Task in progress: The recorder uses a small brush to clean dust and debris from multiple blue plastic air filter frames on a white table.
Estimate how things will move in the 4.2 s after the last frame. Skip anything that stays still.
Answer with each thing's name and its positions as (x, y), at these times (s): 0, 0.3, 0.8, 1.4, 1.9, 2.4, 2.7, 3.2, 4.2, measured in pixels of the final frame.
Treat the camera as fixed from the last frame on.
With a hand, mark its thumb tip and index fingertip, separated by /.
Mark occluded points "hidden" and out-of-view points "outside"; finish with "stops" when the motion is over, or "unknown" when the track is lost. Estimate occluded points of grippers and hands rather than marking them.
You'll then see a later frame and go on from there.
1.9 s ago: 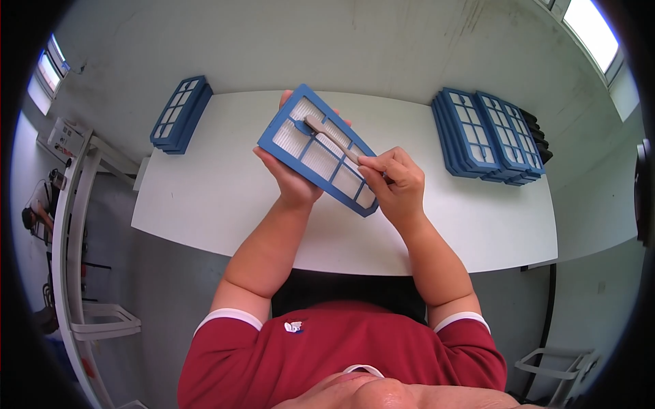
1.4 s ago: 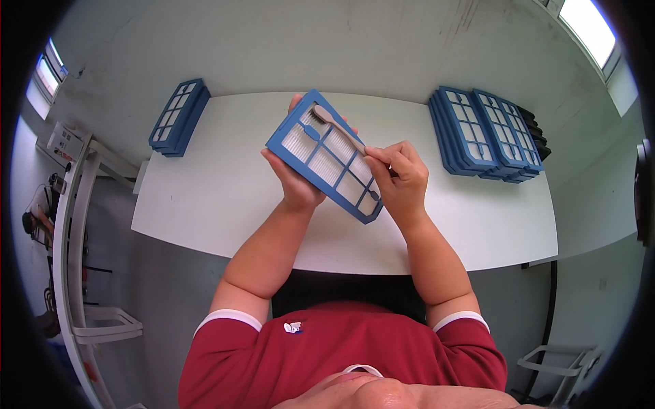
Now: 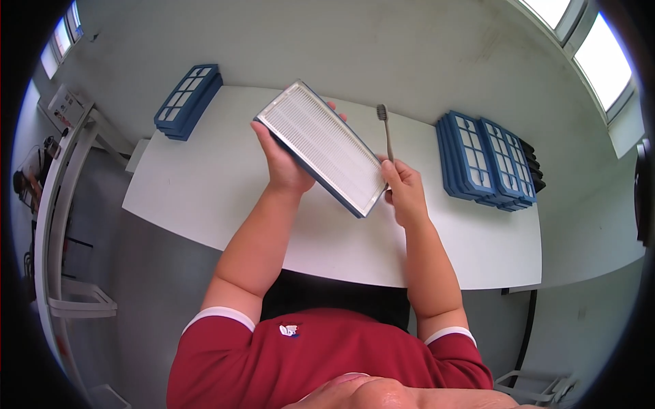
blue-framed air filter: (323, 148) (332, 155) (344, 167) (339, 163) (341, 165) (328, 152) (329, 156) (319, 145) (309, 143)
gray toothbrush: (388, 140) (338, 154) (361, 140) (346, 155) (367, 143) (332, 167) (362, 147) (333, 168) (355, 155)
left hand: (249, 122)/(308, 90) (268, 134)/(317, 95) (280, 134)/(335, 100) (274, 133)/(331, 99) (278, 131)/(343, 109) (261, 129)/(324, 100) (261, 131)/(326, 101) (252, 126)/(308, 94) (236, 126)/(291, 87)
right hand: (384, 160)/(377, 158) (360, 177)/(354, 158) (376, 164)/(371, 147) (362, 180)/(355, 163) (380, 168)/(376, 153) (355, 185)/(349, 173) (376, 171)/(373, 158) (355, 186)/(349, 175) (373, 173)/(372, 163)

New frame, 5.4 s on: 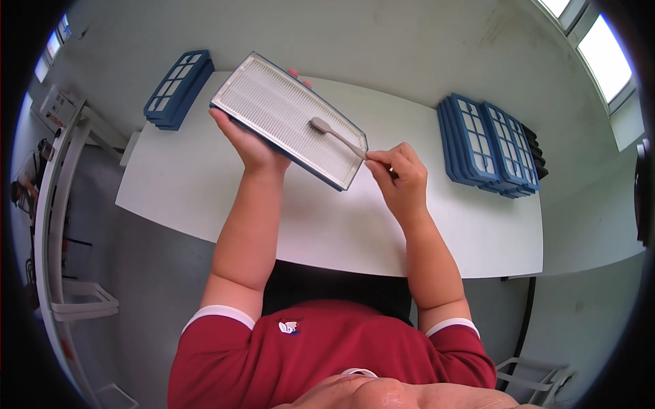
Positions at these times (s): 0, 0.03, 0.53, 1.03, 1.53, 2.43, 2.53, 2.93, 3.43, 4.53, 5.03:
blue-framed air filter: (291, 121) (292, 120) (284, 117) (276, 115) (283, 116) (270, 112) (270, 113) (275, 114) (268, 110) (456, 96) (481, 132)
gray toothbrush: (350, 144) (353, 144) (361, 138) (334, 162) (366, 137) (358, 152) (358, 152) (371, 137) (362, 164) (490, 114) (476, 121)
right hand: (367, 165)/(368, 159) (370, 163)/(372, 157) (378, 158)/(383, 156) (358, 176)/(362, 171) (381, 154)/(385, 152) (378, 164)/(380, 162) (378, 163)/(381, 162) (389, 152)/(392, 152) (379, 174)/(382, 173) (460, 144)/(466, 142) (474, 143)/(483, 146)

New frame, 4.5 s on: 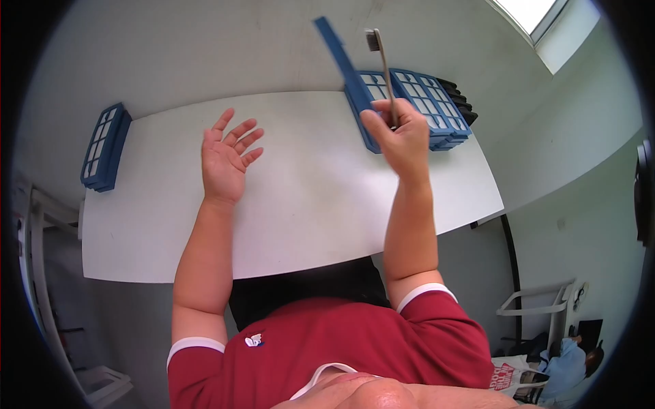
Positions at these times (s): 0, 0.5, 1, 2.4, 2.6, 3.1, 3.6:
blue-framed air filter: (347, 72) (392, 98) (387, 100) stops
gray toothbrush: (387, 78) (384, 89) (367, 96) (292, 123) (336, 103) (292, 109) (243, 146)
blue-framed air filter: (100, 142) (100, 142) (100, 142) (253, 100) (261, 109) (237, 146) (237, 150)
left hand: (205, 127)/(233, 110) (231, 125)/(260, 110) (243, 108)/(242, 89) (253, 119)/(250, 115) (210, 115)/(237, 106) (172, 153)/(220, 107) (181, 164)/(232, 114)
right hand: (363, 116)/(371, 112) (388, 110)/(398, 111) (348, 106)/(334, 108) (287, 147)/(293, 118) (310, 124)/(303, 114) (300, 137)/(294, 122) (273, 166)/(258, 150)

